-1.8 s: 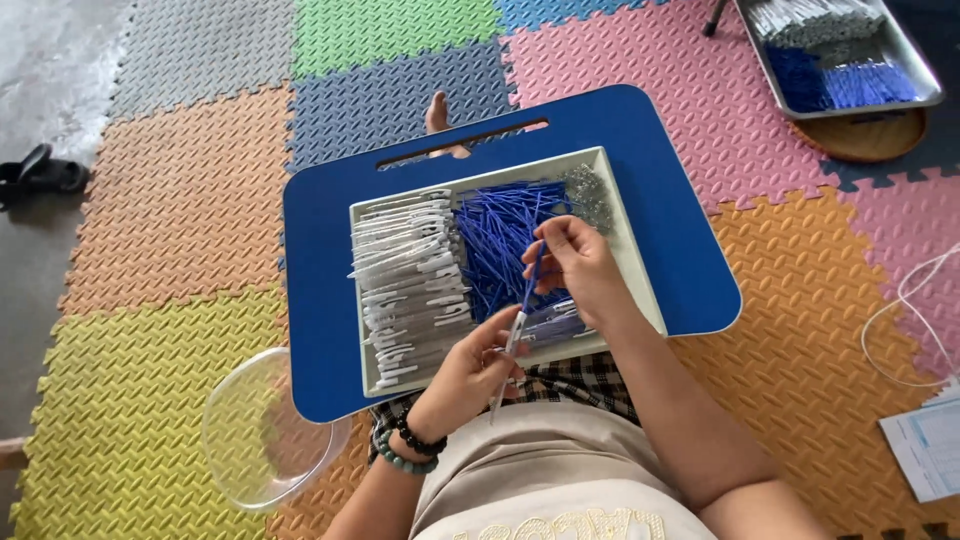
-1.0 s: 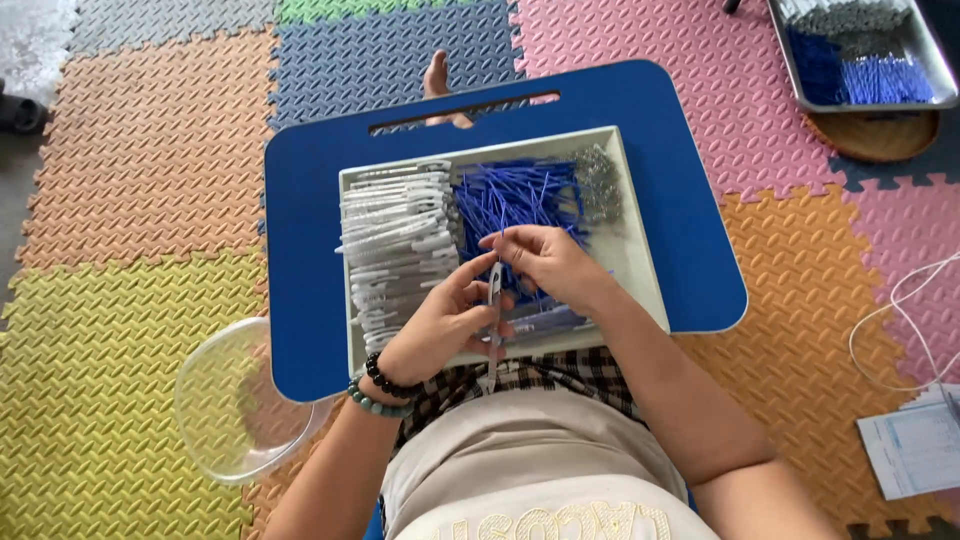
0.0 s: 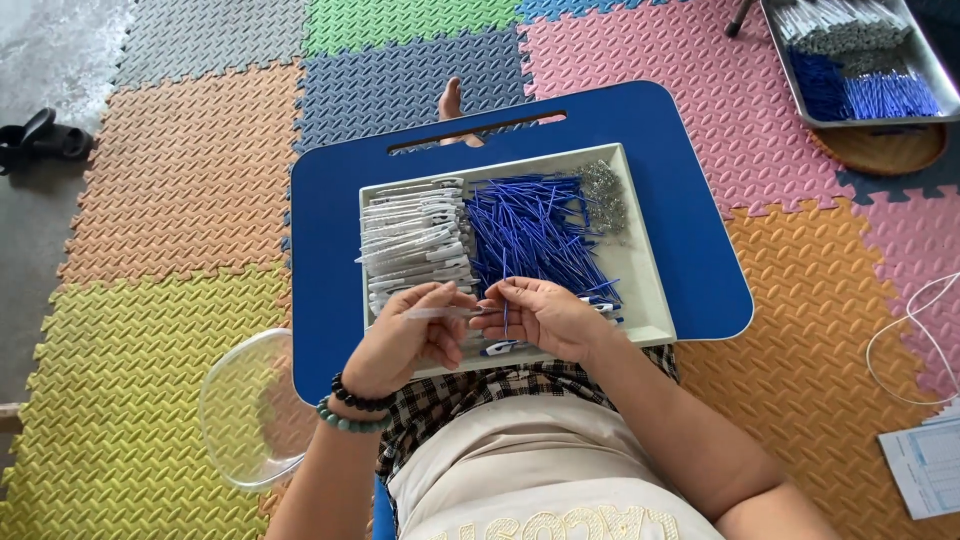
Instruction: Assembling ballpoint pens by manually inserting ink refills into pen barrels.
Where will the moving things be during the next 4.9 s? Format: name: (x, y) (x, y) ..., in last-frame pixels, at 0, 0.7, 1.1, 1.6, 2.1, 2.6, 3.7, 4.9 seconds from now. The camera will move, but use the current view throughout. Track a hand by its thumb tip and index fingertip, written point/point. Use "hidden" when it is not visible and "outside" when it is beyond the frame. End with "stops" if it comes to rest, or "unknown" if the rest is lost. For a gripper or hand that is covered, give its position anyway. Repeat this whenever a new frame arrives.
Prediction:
clear pen barrel with white clip: (447, 312) (421, 254) hidden hidden hidden hidden hidden hidden
blue ink refill: (506, 314) (622, 182) (646, 199) (602, 309) (610, 310) (566, 321) (578, 286) (557, 338)
clear pen barrel with white clip: hidden (554, 335) (554, 335) (554, 335) (555, 330) (534, 336) (497, 326) (507, 331)
left hand: (449, 288)/(468, 303) (423, 259)/(419, 259) (432, 275)/(426, 254) (527, 345)/(523, 325) (526, 341)/(524, 318) (528, 339)/(540, 311) (492, 324)/(510, 297) (506, 335)/(511, 299)
right hand: (504, 282)/(492, 292) (615, 192)/(619, 192) (633, 198)/(627, 203) (588, 325)/(596, 306) (591, 323)/(600, 311) (545, 344)/(553, 324) (539, 313)/(541, 297) (515, 334)/(521, 326)

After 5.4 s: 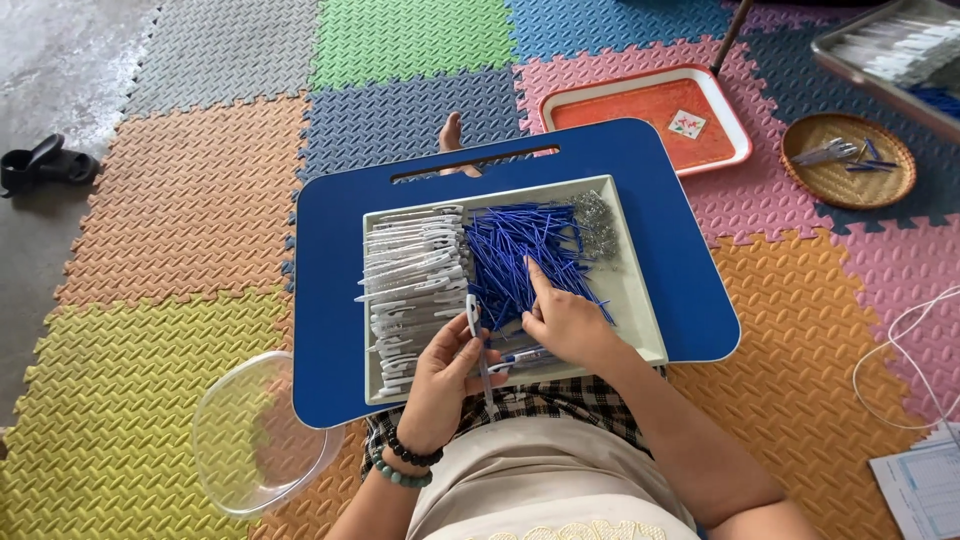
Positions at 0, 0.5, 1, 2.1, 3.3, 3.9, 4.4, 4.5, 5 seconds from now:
clear pen barrel with white clip: (480, 353) (496, 350) (484, 376) (480, 359) hidden hidden hidden hidden hidden
blue ink refill: hidden hidden (526, 288) (542, 268) (644, 215) (657, 229) (538, 304) (531, 310) (546, 314)
clear pen barrel with white clip: hidden hidden hidden hidden (559, 345) (531, 336) (481, 347) (482, 352) (495, 355)
left hand: (478, 343)/(479, 312) (495, 355)/(507, 319) (486, 378)/(492, 327) (474, 355)/(487, 316) (521, 360)/(518, 344) (505, 344)/(510, 331) (457, 311)/(465, 288) (461, 321)/(469, 296) (489, 347)/(490, 299)
right hand: (529, 315)/(531, 253) (512, 287)/(502, 296) (563, 234)/(549, 235) (533, 272)/(531, 278) (638, 215)/(632, 220) (645, 233)/(640, 232) (506, 320)/(511, 312) (499, 326)/(508, 319) (496, 325)/(506, 322)

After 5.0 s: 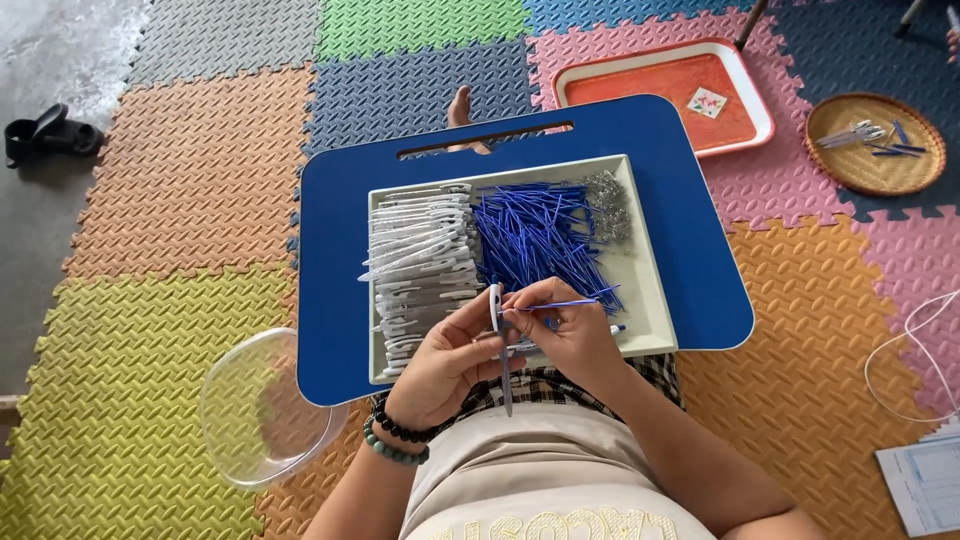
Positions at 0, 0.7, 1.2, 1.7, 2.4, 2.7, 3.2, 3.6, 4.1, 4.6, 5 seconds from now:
blue ink refill: (555, 305) (558, 324) (544, 289) hidden hidden hidden hidden hidden hidden hidden hidden
clear pen barrel with white clip: (501, 345) (503, 342) (497, 333) (502, 353) (494, 369) (508, 366) (508, 365) (505, 377) (451, 353) hidden hidden
blue ink refill: hidden hidden hidden hidden hidden hidden hidden (540, 314) (627, 207) (592, 228) (567, 243)
left hand: (495, 336)/(497, 288) (502, 343)/(492, 283) (497, 333)/(485, 282) (504, 349)/(502, 307) (497, 362)/(499, 312) (510, 346)/(517, 316) (513, 336)/(530, 337) (512, 342)/(527, 340) (452, 320)/(447, 271) (453, 298)/(450, 276) (463, 293)/(439, 254)
right hand: (503, 314)/(513, 312) (504, 329)/(516, 327) (511, 308)/(520, 271) (507, 286)/(509, 299) (540, 245)/(542, 246) (520, 293)/(504, 308) (542, 315)/(517, 324) (555, 289)/(535, 305) (652, 192)/(641, 195) (850, 84)/(886, 56) (563, 235)/(562, 240)

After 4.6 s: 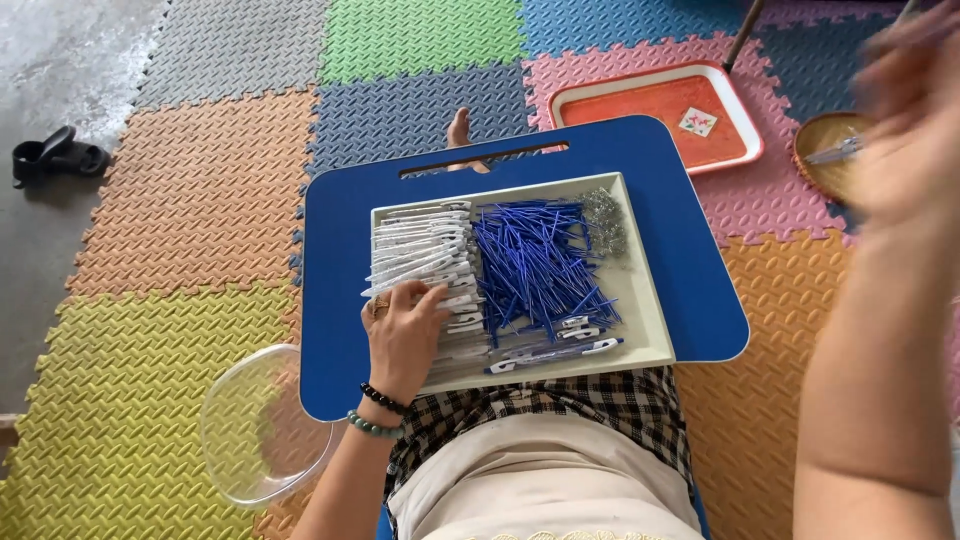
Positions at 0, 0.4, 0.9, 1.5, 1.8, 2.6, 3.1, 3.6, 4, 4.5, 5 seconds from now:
blue ink refill: (583, 238) (559, 253) (734, 99) (609, 335) (620, 314) (544, 317) (573, 307) (557, 316) (558, 322) (568, 406) (585, 370)
clear pen barrel with white clip: (567, 353) (567, 353) (567, 353) (559, 350) (566, 342) (492, 349) (485, 324) (497, 338) (501, 339) (470, 377) (482, 351)
left hand: (448, 308)/(444, 286) (458, 302)/(434, 265) (513, 347)/(517, 338) (509, 366)/(510, 356) (525, 364)/(528, 337) (508, 363)/(511, 347) (484, 337)/(498, 322) (501, 349)/(496, 303) (508, 354)/(501, 308) (455, 402)/(469, 370) (475, 378)/(482, 343)
right hand: (823, 97)/(856, 72) (555, 244)/(554, 250) (700, 135)/(681, 113) (611, 348)/(610, 333) (617, 329)/(610, 312) (530, 324)/(517, 346) (537, 325)/(537, 320) (512, 329)/(522, 321) (508, 330)/(521, 324) (572, 377)/(554, 361) (571, 352)/(549, 342)

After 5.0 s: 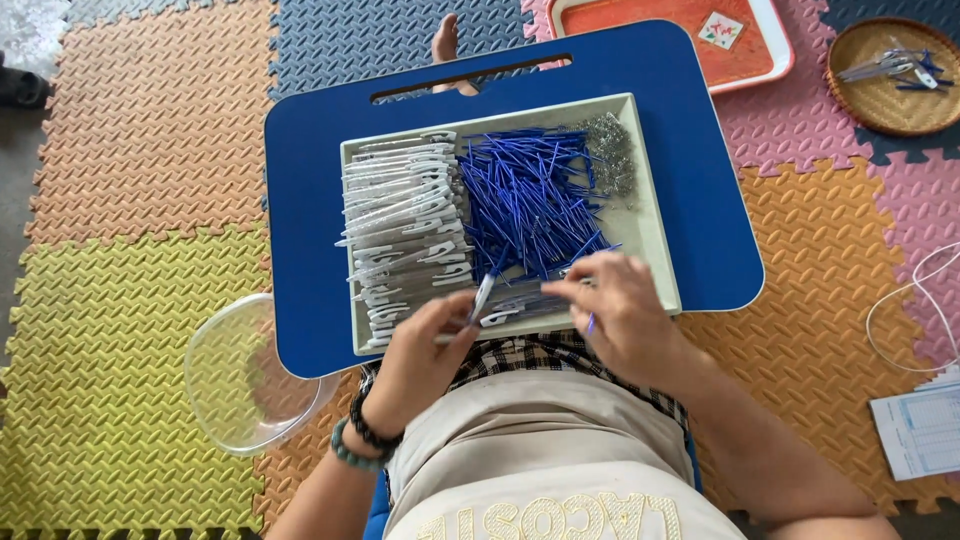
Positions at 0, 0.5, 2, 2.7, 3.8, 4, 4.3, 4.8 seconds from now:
blue ink refill: (591, 321) (564, 237) (562, 216) (548, 213) hidden hidden hidden hidden
clear pen barrel with white clip: (480, 303) (497, 259) (503, 293) (483, 303) (454, 323) (455, 336) (456, 294) (431, 286)
left hand: (473, 331)/(480, 294) (505, 266)/(501, 230) (505, 299)/(503, 261) (485, 314)/(489, 280) (461, 299)/(473, 290) (465, 311)/(477, 300) (459, 275)/(476, 273) (433, 266)/(452, 263)
right hand: (576, 302)/(552, 292) (518, 248)/(524, 242) (507, 224)/(510, 234) (498, 235)/(499, 240) (495, 271)/(473, 286) (504, 264)/(481, 266) (507, 259)/(483, 258) (523, 237)/(508, 223)

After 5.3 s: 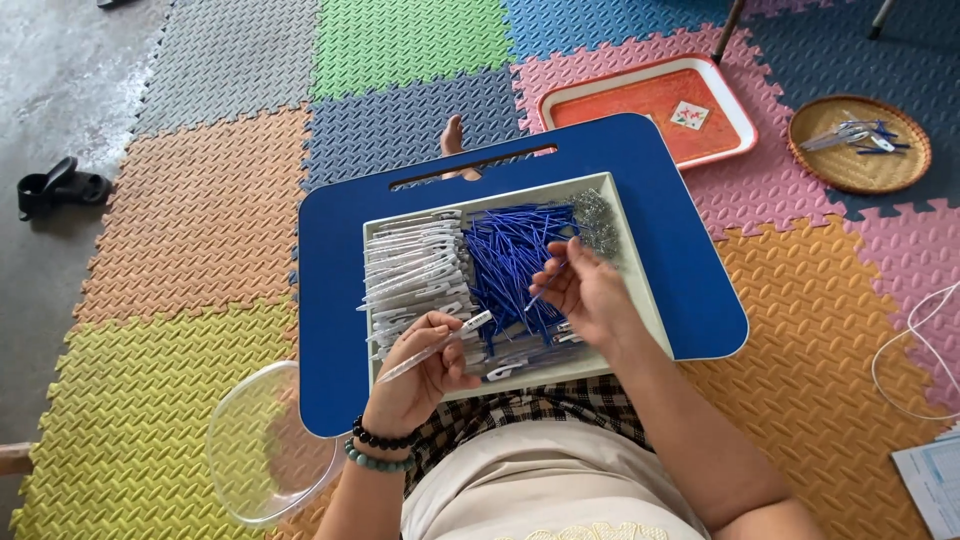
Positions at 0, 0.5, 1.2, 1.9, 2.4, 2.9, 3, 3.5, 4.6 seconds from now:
clear pen barrel with white clip: (435, 347) (441, 352) (514, 303) (662, 261) (656, 256) (632, 247) (609, 246) (649, 227) (422, 210)
left hand: (440, 325)/(453, 321) (446, 332)/(460, 327) (511, 303)/(528, 292) (518, 322)/(523, 286) (498, 321)/(505, 292) (489, 321)/(496, 291) (490, 321)/(496, 291) (497, 322)/(503, 294) (394, 221)/(407, 214)
right hand: (579, 236)/(555, 245) (537, 280)/(545, 280) (542, 309)/(531, 281) (634, 279)/(640, 270) (626, 268)/(629, 261) (606, 267)/(617, 264) (605, 270)/(617, 267) (622, 262)/(633, 258) (596, 296)/(603, 294)

